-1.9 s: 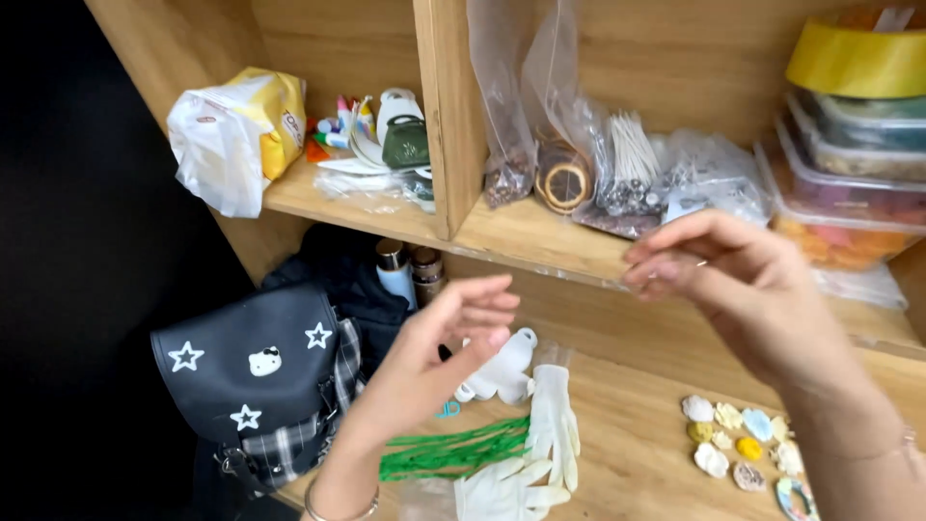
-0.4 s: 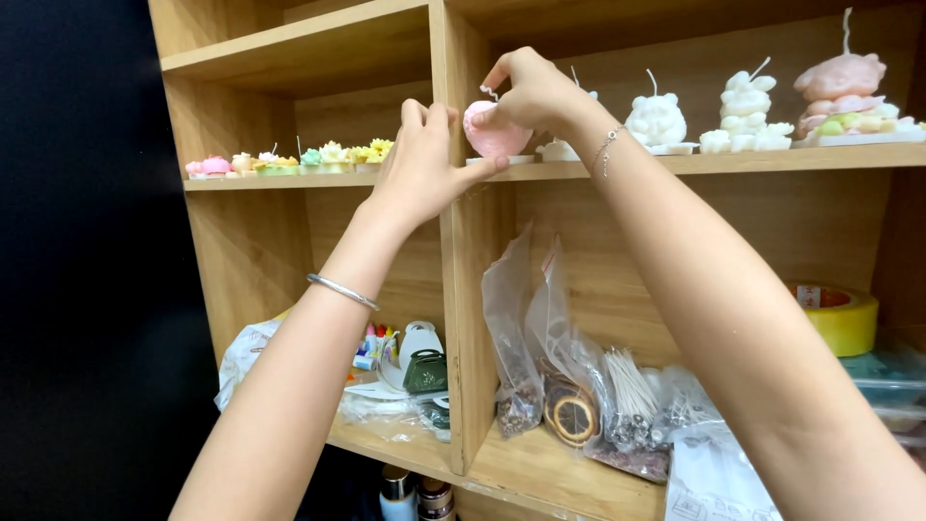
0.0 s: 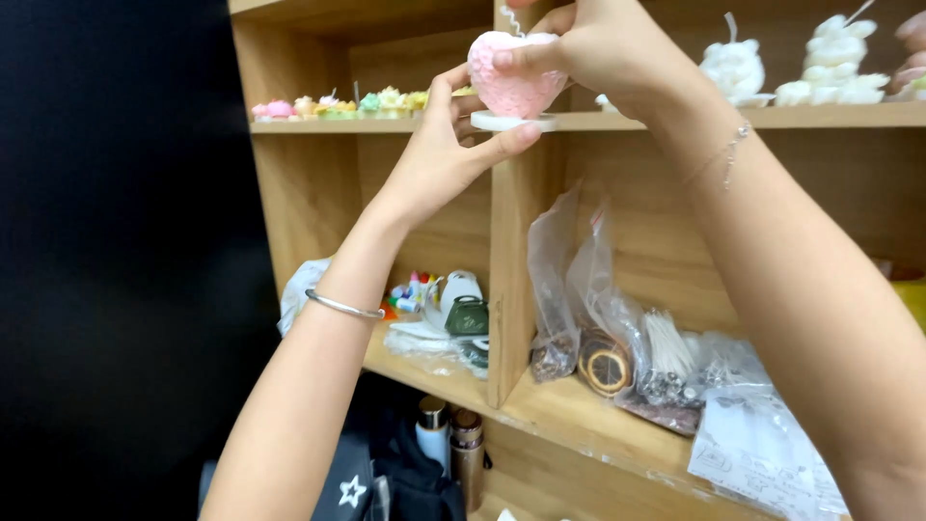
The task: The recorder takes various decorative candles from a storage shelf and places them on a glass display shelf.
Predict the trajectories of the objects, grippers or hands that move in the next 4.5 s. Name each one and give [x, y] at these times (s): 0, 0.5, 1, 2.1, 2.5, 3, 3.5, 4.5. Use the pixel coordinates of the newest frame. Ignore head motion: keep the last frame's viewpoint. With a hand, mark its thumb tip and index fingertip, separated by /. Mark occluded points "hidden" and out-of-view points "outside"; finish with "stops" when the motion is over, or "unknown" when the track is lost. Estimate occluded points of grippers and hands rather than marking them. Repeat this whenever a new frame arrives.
pink heart candle with white base: [515, 80] [375, 441] outside hidden hidden hidden hidden hidden
left hand: [529, 135]/[479, 67] [440, 517]/[368, 429] outside unknown
right hand: [504, 67]/[515, 19] [357, 408]/[341, 387] outside unknown

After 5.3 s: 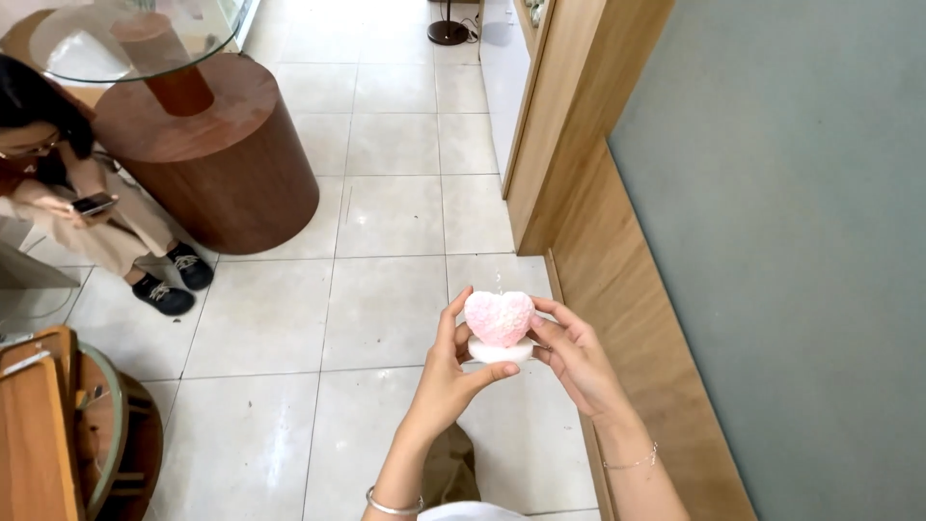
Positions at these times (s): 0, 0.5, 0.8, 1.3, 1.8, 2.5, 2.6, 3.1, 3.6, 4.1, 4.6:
pink heart candle with white base: [499, 324] [467, 85] [462, 5] outside outside outside outside outside outside outside outside
left hand: [518, 366]/[470, 285] [479, 120]/[451, 78] [472, 37]/[446, 7] outside outside outside outside outside outside outside outside
right hand: [539, 317]/[521, 302] [497, 106]/[491, 105] [485, 27]/[480, 28] outside outside outside outside outside outside outside outside

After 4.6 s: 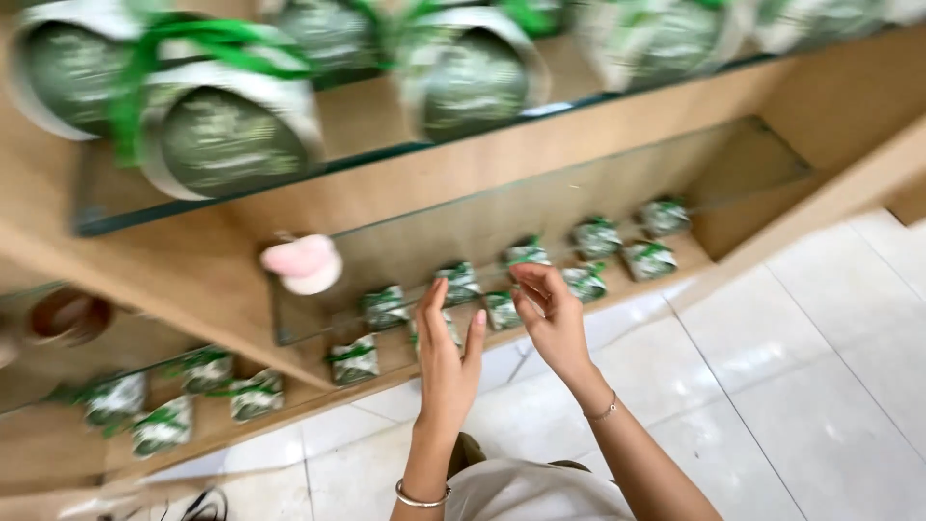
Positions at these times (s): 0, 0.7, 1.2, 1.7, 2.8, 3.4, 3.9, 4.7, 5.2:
left hand: [481, 315]/[444, 278] outside outside outside outside outside outside outside outside
right hand: [517, 293]/[520, 272] outside outside outside outside outside outside outside outside

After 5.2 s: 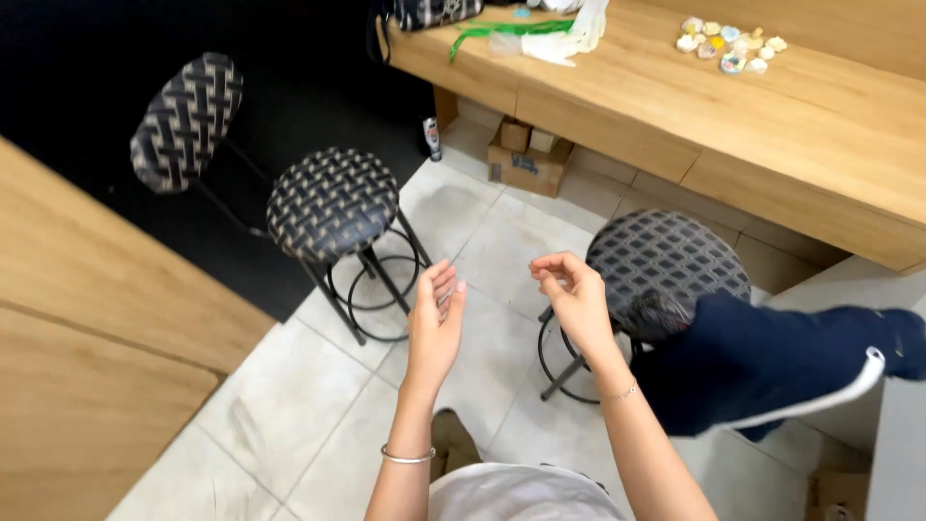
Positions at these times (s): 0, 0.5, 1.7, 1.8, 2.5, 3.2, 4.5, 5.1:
white figurine candle with ring base: hidden hidden outside outside outside outside [320, 49] [306, 294]
left hand: [461, 286]/[447, 263] [502, 97]/[498, 84] outside outside outside outside [324, 40]/[280, 50] [340, 234]/[297, 318]
right hand: [542, 274]/[535, 266] [563, 106]/[560, 100] outside outside outside outside [305, 42]/[297, 74] [260, 281]/[295, 319]

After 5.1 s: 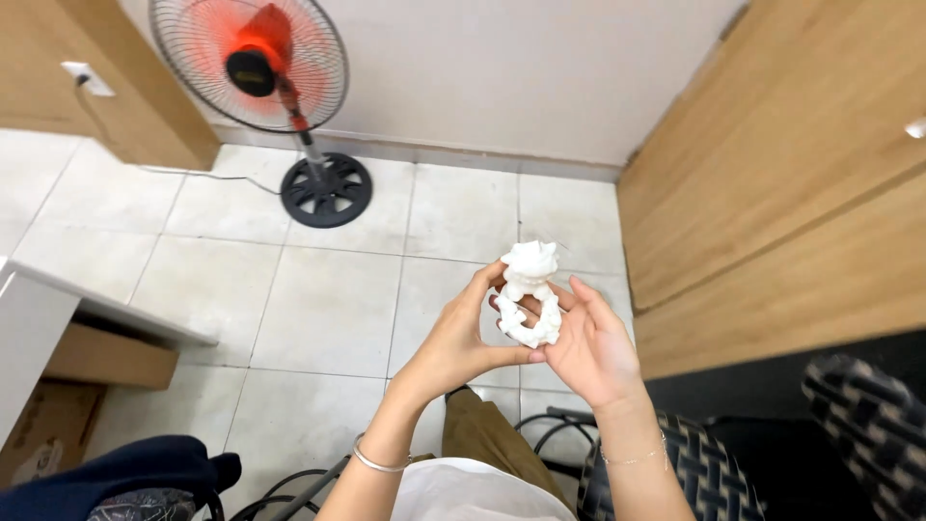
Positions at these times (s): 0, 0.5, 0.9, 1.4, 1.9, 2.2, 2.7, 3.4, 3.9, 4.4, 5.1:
white figurine candle with ring base: [530, 292] [377, 184] [232, 151] [15, 71] outside outside outside outside outside outside outside
left hand: [542, 361]/[512, 261] [414, 213]/[345, 170] [267, 161]/[173, 149] [38, 69]/outside outside outside outside outside outside outside outside
right hand: [578, 279]/[527, 275] [403, 153]/[367, 178] [249, 117]/[224, 145] [31, 39]/[18, 68] outside outside outside outside outside outside outside

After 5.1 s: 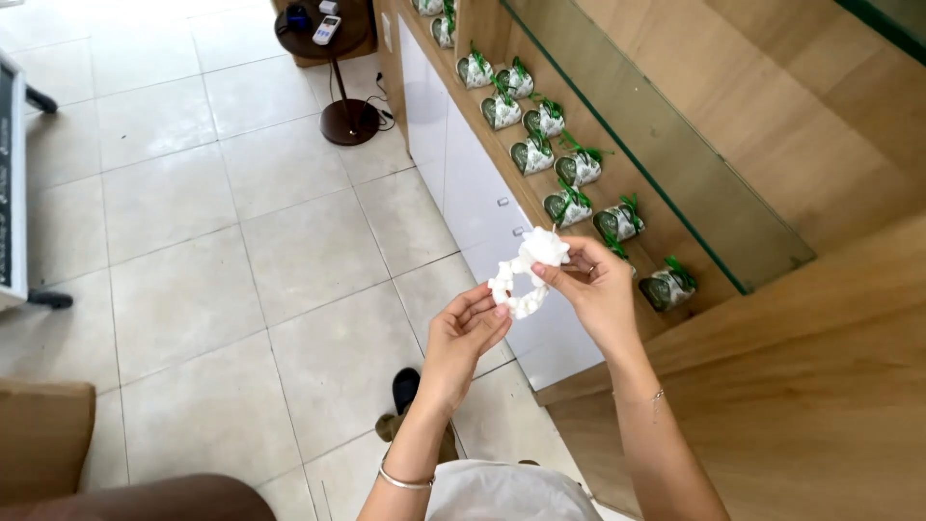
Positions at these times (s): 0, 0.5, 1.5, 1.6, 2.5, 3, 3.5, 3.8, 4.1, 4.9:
white figurine candle with ring base: [530, 271] [520, 64] [534, 3] [534, 4] outside outside hidden hidden hidden hidden
left hand: [498, 313]/[495, 289] [460, 90]/[478, 87] [487, 1]/[503, 20] [486, 2]/[503, 21] [485, 61]/[501, 65] [458, 169]/[495, 175] [419, 390]/[467, 417] [420, 514]/outside outside outside
right hand: [537, 269]/[545, 247] [525, 61]/[539, 45] [540, 1]/outside [539, 2]/outside [525, 78]/[537, 83] [440, 225]/[448, 240] [329, 435]/[333, 457] outside outside outside

